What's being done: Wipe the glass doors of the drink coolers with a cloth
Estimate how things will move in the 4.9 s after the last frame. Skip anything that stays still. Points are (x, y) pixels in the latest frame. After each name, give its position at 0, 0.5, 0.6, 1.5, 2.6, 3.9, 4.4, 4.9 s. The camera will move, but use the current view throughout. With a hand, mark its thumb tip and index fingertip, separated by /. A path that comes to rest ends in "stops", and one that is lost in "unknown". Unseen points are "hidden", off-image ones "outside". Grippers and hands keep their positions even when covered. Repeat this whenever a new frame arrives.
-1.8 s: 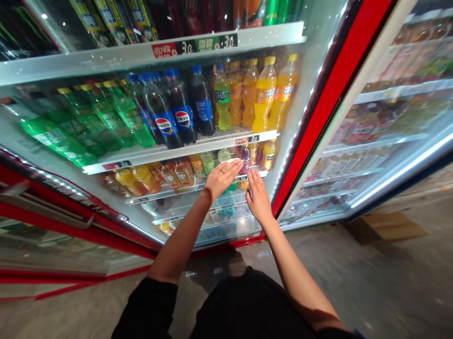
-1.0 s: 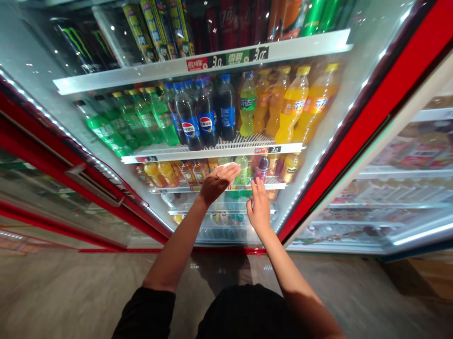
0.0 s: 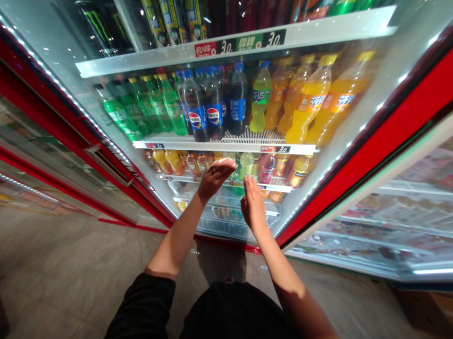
small white cloth: (224, 165) (220, 166) (221, 162) (201, 165) (179, 166) (166, 158) (155, 155) (149, 159)
left hand: (225, 174)/(238, 166) (221, 174)/(233, 165) (222, 172)/(234, 162) (199, 172)/(210, 168) (177, 172)/(189, 168) (164, 167)/(173, 159) (156, 164)/(160, 154) (149, 167)/(156, 158)
right hand: (248, 199)/(247, 177) (247, 197)/(246, 178) (245, 197)/(246, 177) (217, 194)/(214, 175) (200, 192)/(196, 173) (184, 190)/(176, 171) stops

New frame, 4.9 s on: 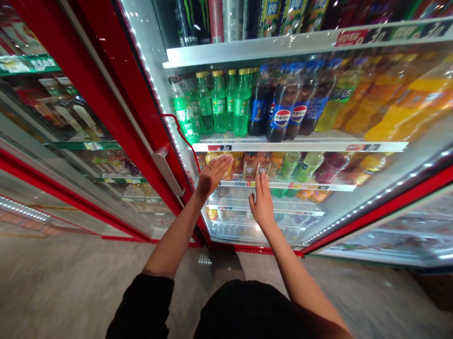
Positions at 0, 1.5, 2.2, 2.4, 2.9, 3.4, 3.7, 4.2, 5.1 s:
small white cloth: (221, 162) (192, 160) (187, 157) (188, 158) (176, 165) (180, 163) (193, 160) (192, 163) (199, 167)
left hand: (219, 171)/(232, 160) (193, 168)/(201, 154) (192, 165)/(186, 151) (191, 165)/(184, 150) (164, 167)/(155, 151) (166, 167)/(158, 151) (174, 168)/(163, 153) (179, 169)/(173, 154) (181, 178)/(180, 165)
right hand: (254, 194)/(259, 175) (246, 193)/(249, 174) (213, 189)/(203, 171) (198, 177)/(187, 162) (176, 169)/(174, 157) (184, 169)/(175, 161) (195, 167)/(188, 157) (194, 169)/(187, 160) (196, 172)/(194, 164)

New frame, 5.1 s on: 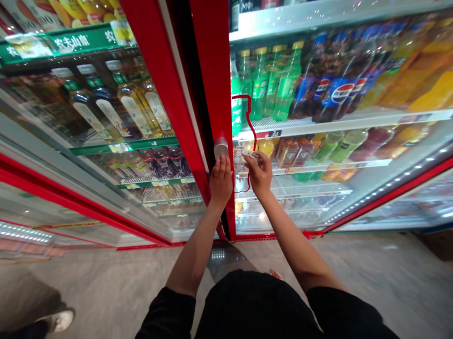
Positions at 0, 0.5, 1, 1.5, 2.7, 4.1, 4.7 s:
small white cloth: (251, 157) (251, 156) (256, 159) (265, 159) (267, 148) (296, 154) (310, 147)
left hand: (229, 171)/(228, 157) (229, 173)/(228, 159) (228, 174)/(229, 159) (228, 174)/(228, 159) (241, 180)/(245, 163) (264, 175)/(270, 156) (273, 175)/(284, 156)
right hand: (249, 163)/(243, 154) (254, 162)/(250, 157) (256, 165)/(253, 159) (265, 162)/(262, 157) (267, 153)/(262, 147) (292, 166)/(292, 152) (304, 161)/(309, 144)

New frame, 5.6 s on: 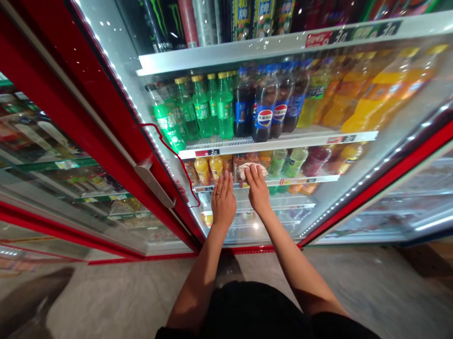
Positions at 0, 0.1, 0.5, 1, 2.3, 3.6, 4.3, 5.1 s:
small white cloth: (252, 170) (255, 166) (259, 167) (255, 168) (270, 161) (292, 166) (308, 159) (319, 166)
left hand: (227, 194)/(231, 176) (230, 194)/(234, 176) (236, 199)/(237, 179) (236, 190)/(238, 171) (245, 189)/(249, 171) (272, 183)/(280, 164) (281, 182)/(292, 163) (297, 183)/(312, 162)
right hand: (255, 184)/(246, 170) (256, 180)/(250, 165) (261, 179)/(253, 165) (259, 180)/(249, 167) (270, 177)/(265, 160) (296, 179)/(290, 165) (303, 176)/(306, 159) (319, 182)/(320, 164)

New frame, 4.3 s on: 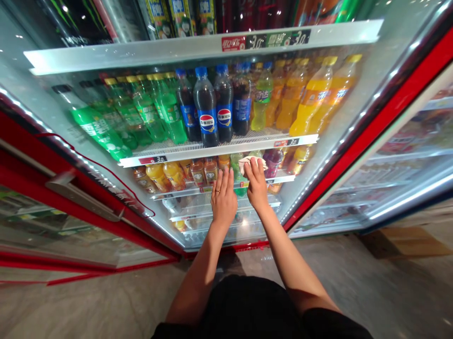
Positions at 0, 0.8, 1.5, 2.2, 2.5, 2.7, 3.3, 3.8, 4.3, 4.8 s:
small white cloth: (253, 165) (266, 171) (285, 161) (286, 166) (300, 164) (292, 167) (301, 167) (310, 159) (316, 156) (321, 158)
left hand: (228, 189)/(231, 171) (244, 189)/(251, 168) (259, 187)/(269, 166) (269, 190)/(280, 171) (270, 185)/(281, 165) (274, 185)/(285, 165) (281, 186)/(294, 166) (298, 181)/(312, 162) (304, 180)/(317, 161) (307, 179)/(319, 160)
right hand: (253, 181)/(247, 165) (269, 186)/(263, 169) (283, 180)/(282, 160) (288, 182)/(284, 167) (295, 179)/(298, 163) (286, 182)/(287, 166) (297, 181)/(297, 166) (306, 174)/(305, 159) (311, 171)/(310, 155) (317, 171)/(316, 155)

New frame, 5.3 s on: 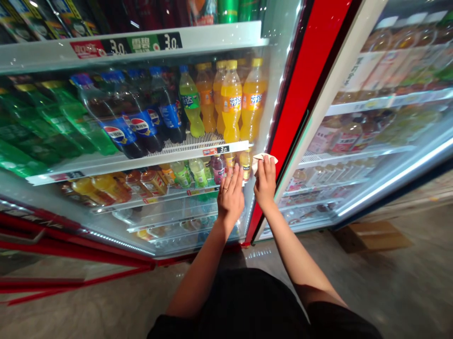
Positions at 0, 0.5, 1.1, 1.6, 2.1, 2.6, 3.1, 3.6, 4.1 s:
small white cloth: (264, 162) (278, 157) (269, 175) (265, 176) (258, 179) (244, 184) (236, 179) stops
left hand: (237, 188)/(241, 169) (242, 188)/(248, 168) (246, 195)/(253, 175) (240, 199)/(247, 179) (233, 200)/(236, 182) (220, 207)/(222, 189) (209, 210)/(211, 192) (195, 216)/(196, 196) (194, 216)/(192, 196)
right hand: (260, 175)/(261, 160) (273, 172)/(279, 157) (267, 186)/(266, 175) (263, 187)/(260, 174) (256, 191)/(255, 178) (241, 194)/(243, 180) (231, 191)/(229, 174) stops

